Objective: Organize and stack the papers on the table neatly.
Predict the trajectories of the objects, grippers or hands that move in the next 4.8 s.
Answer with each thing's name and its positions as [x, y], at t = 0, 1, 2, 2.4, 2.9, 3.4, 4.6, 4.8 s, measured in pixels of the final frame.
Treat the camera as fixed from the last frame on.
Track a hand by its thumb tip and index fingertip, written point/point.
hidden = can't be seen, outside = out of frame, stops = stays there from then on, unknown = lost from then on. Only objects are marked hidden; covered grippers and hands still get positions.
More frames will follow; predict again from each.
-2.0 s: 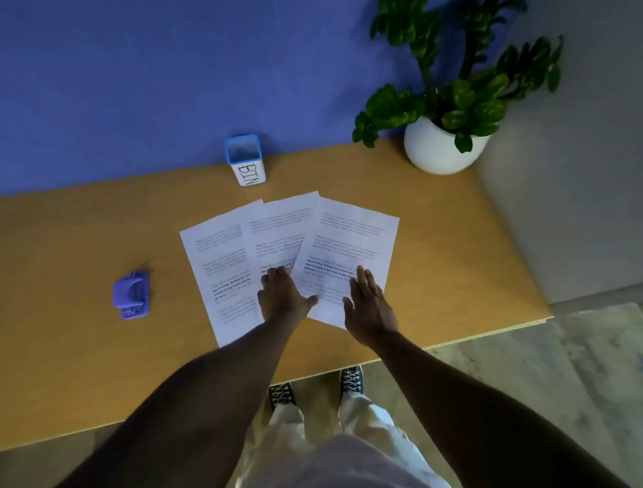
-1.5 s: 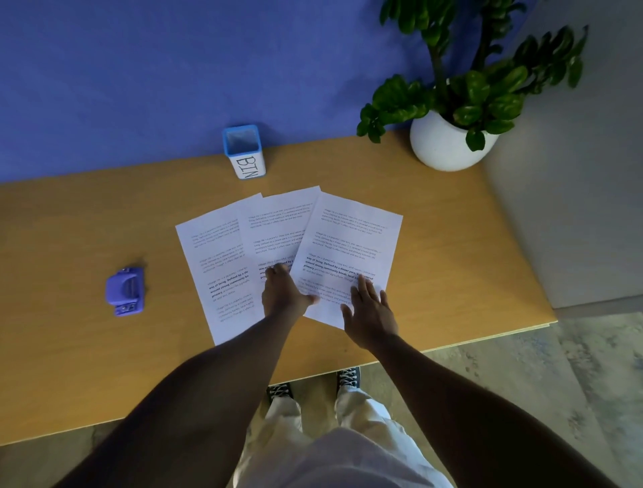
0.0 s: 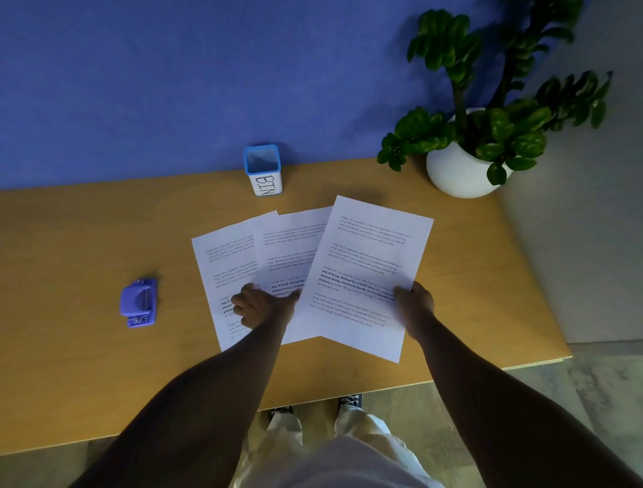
printed paper sheet: [366, 276] [339, 257] [344, 291] [345, 290] [318, 274] [306, 265] [297, 221] [299, 224]
printed paper sheet: [291, 267] [281, 249] [296, 275] [295, 271] [261, 253] hidden hidden hidden
printed paper sheet: [231, 277] [231, 277] [251, 282] [249, 281] [237, 273] [236, 267] hidden hidden
left hand: [299, 289]/[252, 289] [283, 279]/[288, 275] [246, 295]/[208, 303] [250, 301]/[201, 304] [224, 287]/[229, 286] [252, 281]/[257, 283] [270, 232]/[261, 219] [271, 237]/[265, 225]
right hand: [398, 289]/[394, 282] [378, 260]/[374, 266] [380, 294]/[377, 283] [381, 293]/[377, 283] [350, 278]/[350, 269] [341, 261]/[341, 250] [338, 232]/[345, 210] [341, 239]/[342, 219]

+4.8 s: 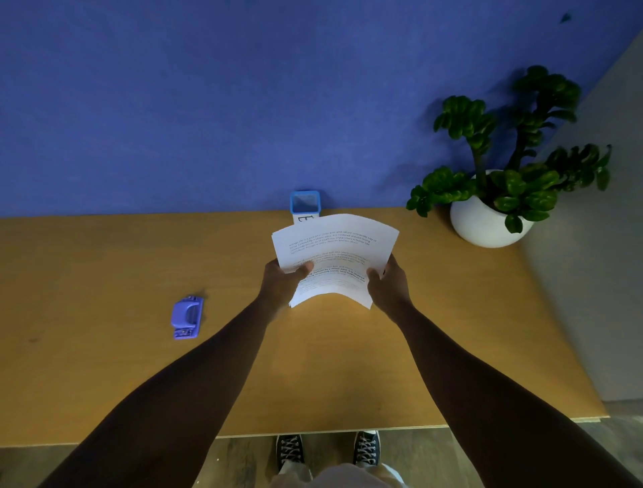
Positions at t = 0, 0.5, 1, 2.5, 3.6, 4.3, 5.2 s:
printed paper sheet: [336, 257] [335, 259] [347, 238] [348, 254] [343, 274] [352, 244] [342, 245]
left hand: [312, 264]/[307, 254] [310, 277]/[307, 267] [291, 261]/[284, 257] [296, 267]/[293, 259] [297, 296]/[289, 287] [286, 249]/[279, 242] [313, 252]/[312, 243]
right hand: [372, 272]/[373, 255] [372, 278]/[370, 265] [385, 258]/[385, 249] [387, 284]/[395, 274] [391, 288]/[396, 279] [399, 267]/[401, 255] [382, 281]/[385, 269]

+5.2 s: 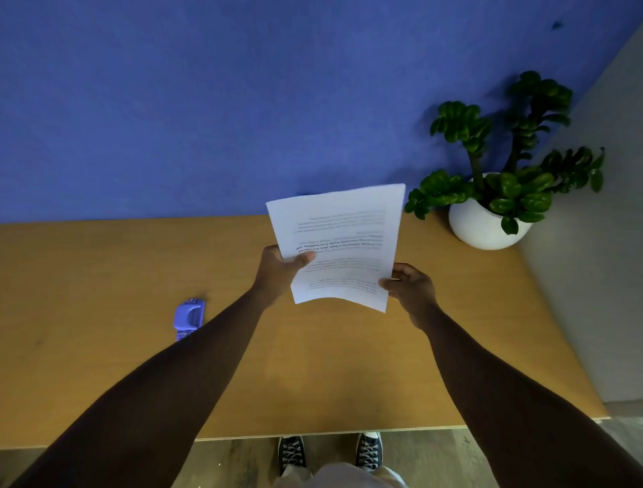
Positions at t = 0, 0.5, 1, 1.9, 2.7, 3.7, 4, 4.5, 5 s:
printed paper sheet: [341, 248] [348, 269] [347, 272] [372, 223] [344, 259] [349, 280] [348, 279] [346, 284] [356, 269]
left hand: [313, 255]/[311, 246] [322, 276]/[316, 266] [320, 281]/[313, 271] [305, 266]/[296, 271] [291, 269]/[290, 262] [302, 292]/[296, 283] [299, 288]/[295, 284] [298, 306]/[288, 292] [294, 277]/[290, 272]
right hand: [381, 283]/[383, 270] [376, 287]/[378, 276] [375, 286]/[376, 276] [387, 258]/[393, 244] [396, 277]/[404, 266] [387, 302]/[396, 284] [390, 295]/[396, 282] [389, 293]/[395, 285] [401, 273]/[405, 267]

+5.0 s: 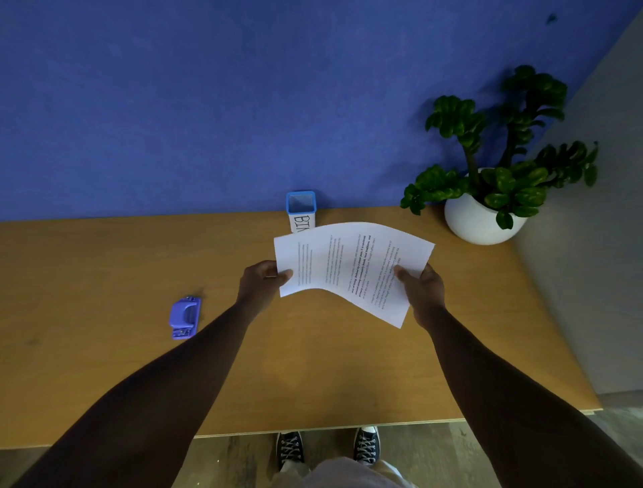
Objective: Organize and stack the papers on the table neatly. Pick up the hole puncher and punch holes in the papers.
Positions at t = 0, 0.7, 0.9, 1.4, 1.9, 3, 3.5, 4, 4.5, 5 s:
printed paper sheet: [352, 265] [345, 236] [339, 226] [329, 219] [334, 251] [348, 294] [338, 300] [333, 303] [330, 300] [330, 298]
purple hole puncher: [184, 317] [184, 317] [184, 317] [184, 317] [184, 317] [184, 317] [185, 314] [183, 315] [195, 311] [250, 301]
left hand: [290, 273]/[286, 269] [280, 248]/[277, 244] [299, 245]/[298, 241] [314, 245]/[312, 236] [315, 261]/[315, 254] [216, 294]/[211, 294] [170, 308]/[163, 322] [168, 304]/[162, 326] [184, 302]/[183, 321] [244, 291]/[244, 303]
right hand: [397, 269]/[401, 262] [392, 261]/[394, 245] [384, 263]/[386, 244] [371, 275]/[376, 257] [380, 271]/[383, 260] [380, 297]/[376, 291] [370, 300]/[367, 295] [364, 303]/[361, 297] stops

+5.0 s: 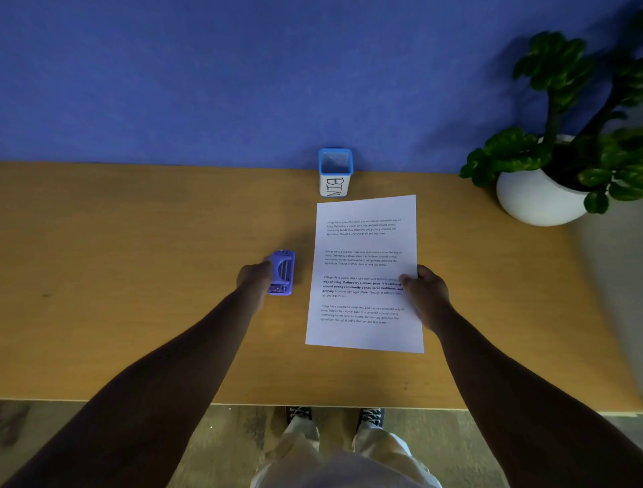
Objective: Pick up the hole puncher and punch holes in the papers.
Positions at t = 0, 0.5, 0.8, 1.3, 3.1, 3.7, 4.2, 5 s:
printed paper sheet: [365, 274] [371, 276] [371, 278] [369, 278] [377, 288] stops
purple hole puncher: [280, 273] [312, 273] [317, 275] [323, 274] [342, 277] stops
left hand: [269, 258]/[268, 270] [299, 261]/[298, 269] [302, 268]/[293, 267] [304, 277]/[297, 261] [321, 270]/[318, 279] [323, 271]/[320, 282] [331, 274]/[325, 277] [329, 277]/[313, 268]
right hand: [403, 277]/[399, 273] [411, 280]/[405, 273] [411, 283]/[405, 274] [407, 284]/[404, 277] [412, 285]/[410, 277] [426, 286]/[414, 280] [401, 290]/[421, 278] [396, 294]/[412, 279]

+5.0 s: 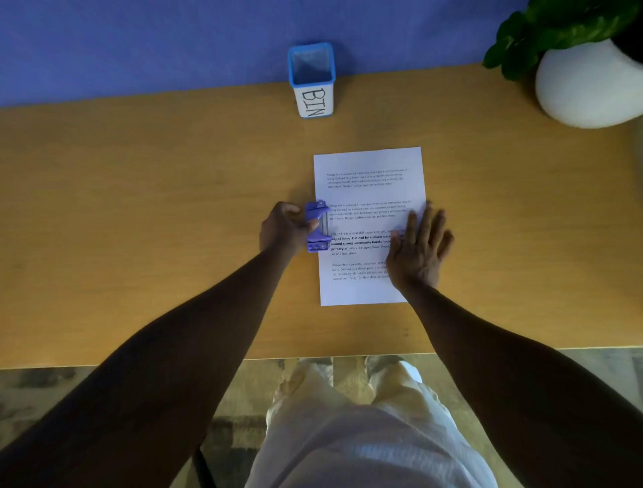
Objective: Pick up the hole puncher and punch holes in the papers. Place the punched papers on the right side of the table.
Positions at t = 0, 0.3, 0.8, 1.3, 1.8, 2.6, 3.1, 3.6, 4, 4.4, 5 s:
printed paper sheet: [372, 225] [372, 225] [372, 225] [372, 225] [372, 229] [388, 227] [402, 222] [400, 194] [394, 182] [393, 183] [387, 191]
purple hole puncher: [318, 225] [308, 237] [323, 264] [350, 316] [404, 358] stops
left hand: [316, 220]/[299, 211] [318, 219]/[298, 211] [320, 217]/[298, 207] [313, 211]/[292, 215] [306, 264]/[307, 270] [344, 258]/[334, 261] [358, 251]/[358, 244] [349, 232]/[353, 222] [339, 218]/[339, 215] [330, 202]/[329, 208] [317, 158]/[320, 166]
right hand: [396, 233]/[416, 213] [396, 233]/[416, 212] [395, 232]/[413, 214] [396, 235]/[419, 212] [407, 243]/[427, 226] [425, 246]/[443, 233] [441, 235]/[462, 230] [451, 214]/[446, 217] [445, 215]/[445, 203] [443, 216]/[442, 202] [442, 220]/[439, 206]

